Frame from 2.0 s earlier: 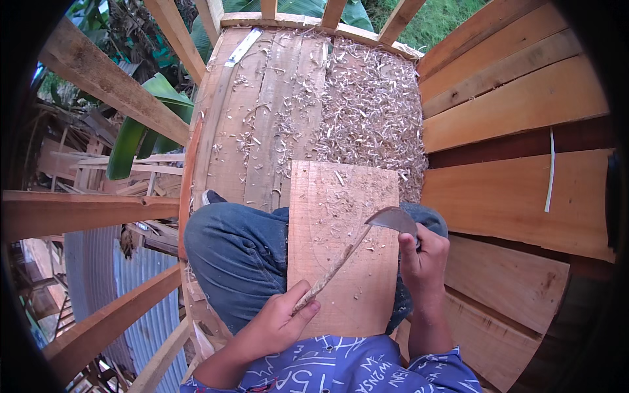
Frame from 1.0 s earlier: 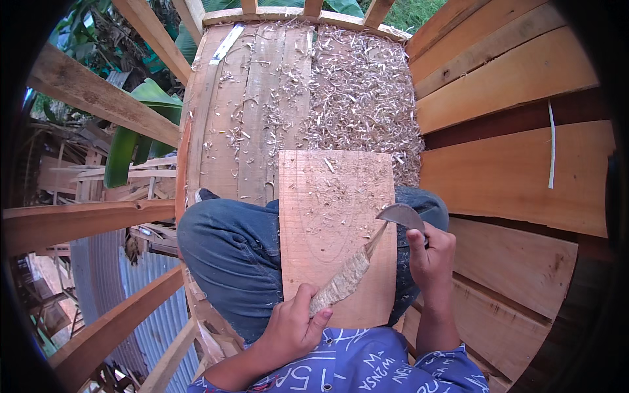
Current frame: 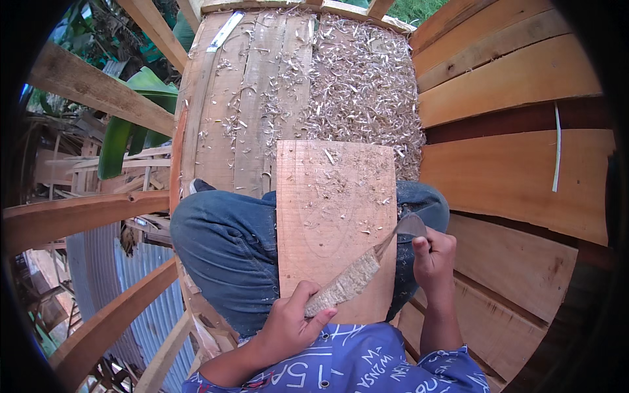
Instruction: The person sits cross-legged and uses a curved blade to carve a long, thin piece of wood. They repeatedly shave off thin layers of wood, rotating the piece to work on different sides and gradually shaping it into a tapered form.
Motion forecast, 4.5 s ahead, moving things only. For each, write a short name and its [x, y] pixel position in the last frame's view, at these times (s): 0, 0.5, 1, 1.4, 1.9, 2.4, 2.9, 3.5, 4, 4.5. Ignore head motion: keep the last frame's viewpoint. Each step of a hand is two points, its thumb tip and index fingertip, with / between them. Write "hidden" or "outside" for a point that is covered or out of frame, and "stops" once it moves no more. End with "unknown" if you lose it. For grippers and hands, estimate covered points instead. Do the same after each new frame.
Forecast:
curved steel carving knife: [413, 226] [371, 253] [395, 252] [402, 235] [417, 235] [415, 213] [386, 251] [385, 247] [402, 211] [370, 243]
long tapered wood piece with bark: [354, 276] [360, 281] [350, 279] [352, 273] [356, 276] [349, 267] [349, 265] [348, 265] [347, 256] [343, 254]
left hand: [333, 307]/[320, 293] [337, 311]/[318, 297] [335, 312]/[317, 297] [333, 306]/[317, 293] [334, 304]/[321, 289] [329, 299]/[318, 289] [330, 297]/[316, 289] [334, 293]/[316, 285] [334, 288]/[319, 281] [331, 283]/[320, 276]
right hand: [394, 246]/[409, 253] [382, 254]/[393, 259] [400, 250]/[405, 253] [401, 244]/[402, 251] [410, 244]/[407, 254] [409, 233]/[408, 250] [384, 252]/[394, 257] [389, 243]/[396, 248] [390, 232]/[395, 239] [373, 246]/[386, 250]

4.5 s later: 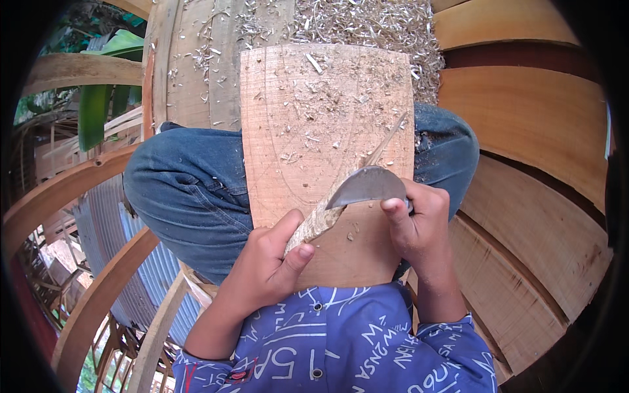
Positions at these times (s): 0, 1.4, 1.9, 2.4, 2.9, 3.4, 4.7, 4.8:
curved steel carving knife: [375, 184] [427, 115] [415, 129] [435, 136] [385, 177] [451, 124] [456, 125] [438, 154]
long tapered wood piece with bark: [336, 198] [347, 196] [349, 204] [351, 198] [345, 188] [368, 194] [367, 198] [373, 199]
left hand: [318, 241]/[307, 228] [324, 243]/[308, 228] [327, 250]/[307, 237] [327, 244]/[307, 231] [327, 236]/[308, 222] [337, 241]/[314, 227] [339, 244]/[312, 226] [342, 243]/[315, 225]
right hand: [379, 188]/[397, 194] [404, 155]/[411, 168] [423, 153]/[423, 178] [404, 171]/[413, 185] [375, 182]/[398, 186] [433, 140]/[439, 174] [438, 143]/[441, 170] [419, 163]/[430, 187]

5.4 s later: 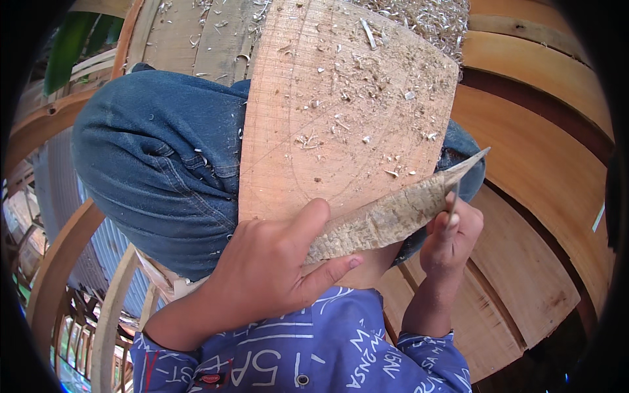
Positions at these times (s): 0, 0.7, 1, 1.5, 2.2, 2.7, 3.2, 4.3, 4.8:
curved steel carving knife: [455, 196] [486, 151] [440, 125] [425, 103] [437, 148] [485, 135] [429, 146] [409, 184] [425, 206]
long tapered wood piece with bark: [395, 213] [392, 209] [391, 211] [380, 192] [370, 196] [360, 206] [363, 198] [352, 207] [361, 193]
left hand: [352, 259]/[316, 230] [344, 258]/[310, 232] [344, 258]/[311, 236] [353, 246]/[322, 217] [344, 246]/[316, 224] [337, 251]/[303, 236] [340, 246]/[308, 234] [322, 258]/[327, 247] [315, 256]/[327, 228]
right hand: [461, 199]/[443, 216] [470, 170]/[447, 188] [442, 156]/[431, 164] [424, 143]/[431, 156] [442, 176]/[437, 182] [461, 167]/[457, 173] [434, 174]/[434, 172] [399, 223]/[380, 212] [431, 236]/[420, 232]

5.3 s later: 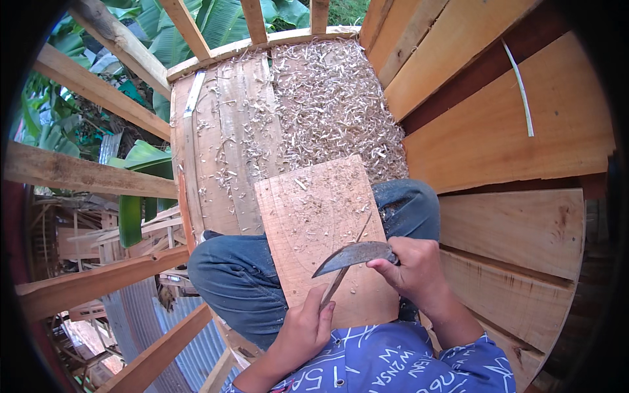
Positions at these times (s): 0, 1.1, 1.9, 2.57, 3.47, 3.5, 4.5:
curved steel carving knife: [359, 253] [360, 245] [439, 160] [402, 183] [351, 259] [352, 257] [406, 174]
long tapered wood piece with bark: [343, 270] [343, 268] [320, 261] [341, 258] [353, 211] [352, 210] [362, 234]
left hand: [333, 305]/[327, 287] [330, 303]/[328, 287] [316, 298]/[320, 285] [323, 329]/[316, 288] [331, 303]/[307, 291] [335, 303]/[310, 292] [350, 321]/[324, 310]
right hand: [364, 261]/[399, 259] [370, 250]/[401, 247] [431, 178]/[435, 197] [363, 218]/[362, 227] [369, 252]/[375, 252] [370, 248]/[375, 250] [414, 187]/[418, 201]

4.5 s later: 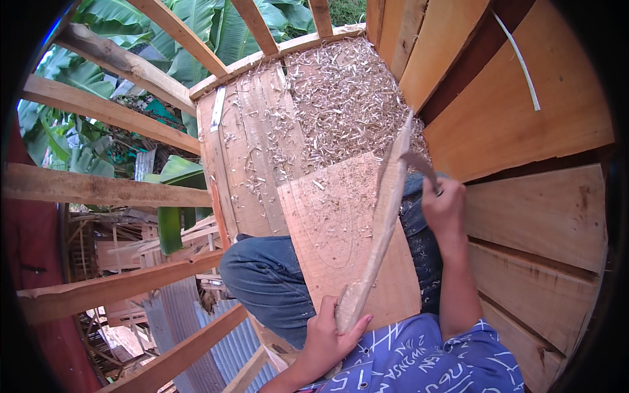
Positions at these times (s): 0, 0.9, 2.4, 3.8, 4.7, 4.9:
curved steel carving knife: [423, 167] [453, 138] [411, 160] [418, 174] [374, 283] [378, 286]
long tapered wood piece with bark: [380, 229] [349, 216] [367, 215] [372, 222] [330, 186] [343, 188]
left hand: [369, 315]/[344, 304] [352, 314]/[328, 303] [355, 308]/[332, 294] [342, 320]/[341, 278] [358, 308]/[352, 294] [365, 324]/[359, 296]
right hand: [432, 179]/[438, 193] [447, 159]/[455, 183] [405, 186]/[427, 199] [372, 203]/[368, 214] [354, 295]/[389, 277] [359, 310]/[408, 271]

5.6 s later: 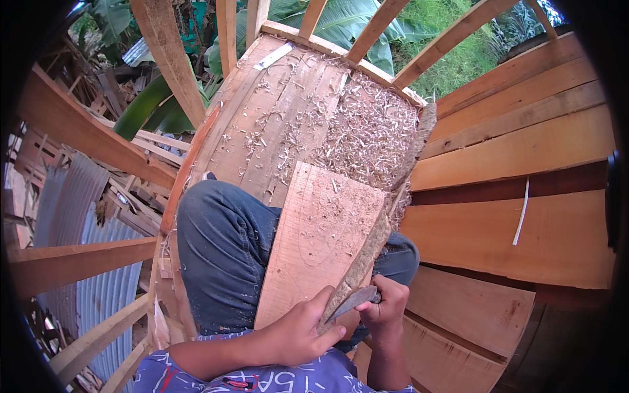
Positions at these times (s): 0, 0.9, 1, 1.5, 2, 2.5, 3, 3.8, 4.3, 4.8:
curved steel carving knife: [358, 298] [429, 232] [424, 243] [406, 246] [367, 250] [384, 249] [377, 250] [373, 242] [392, 251] [401, 244]
long tapered wood piece with bark: [382, 223] [385, 241] [371, 226] [385, 227] [369, 222] [379, 227] [378, 231] [372, 230] [381, 227] [375, 231]
left hand: [345, 329]/[342, 306] [341, 334]/[334, 313] [338, 322]/[330, 303] [346, 318]/[340, 294] [345, 311]/[337, 290] [353, 318]/[346, 299] [354, 319]/[344, 302] [350, 318]/[342, 305] [340, 305]/[323, 276] [313, 331]/[343, 315]
right hand: [348, 300]/[375, 299] [426, 239]/[421, 261] [415, 252]/[412, 270] [395, 257]/[392, 270] [358, 262]/[374, 271] [372, 255]/[389, 263] [369, 264]/[380, 270] [382, 253]/[381, 269] [355, 265]/[351, 262] [359, 263]/[344, 258]

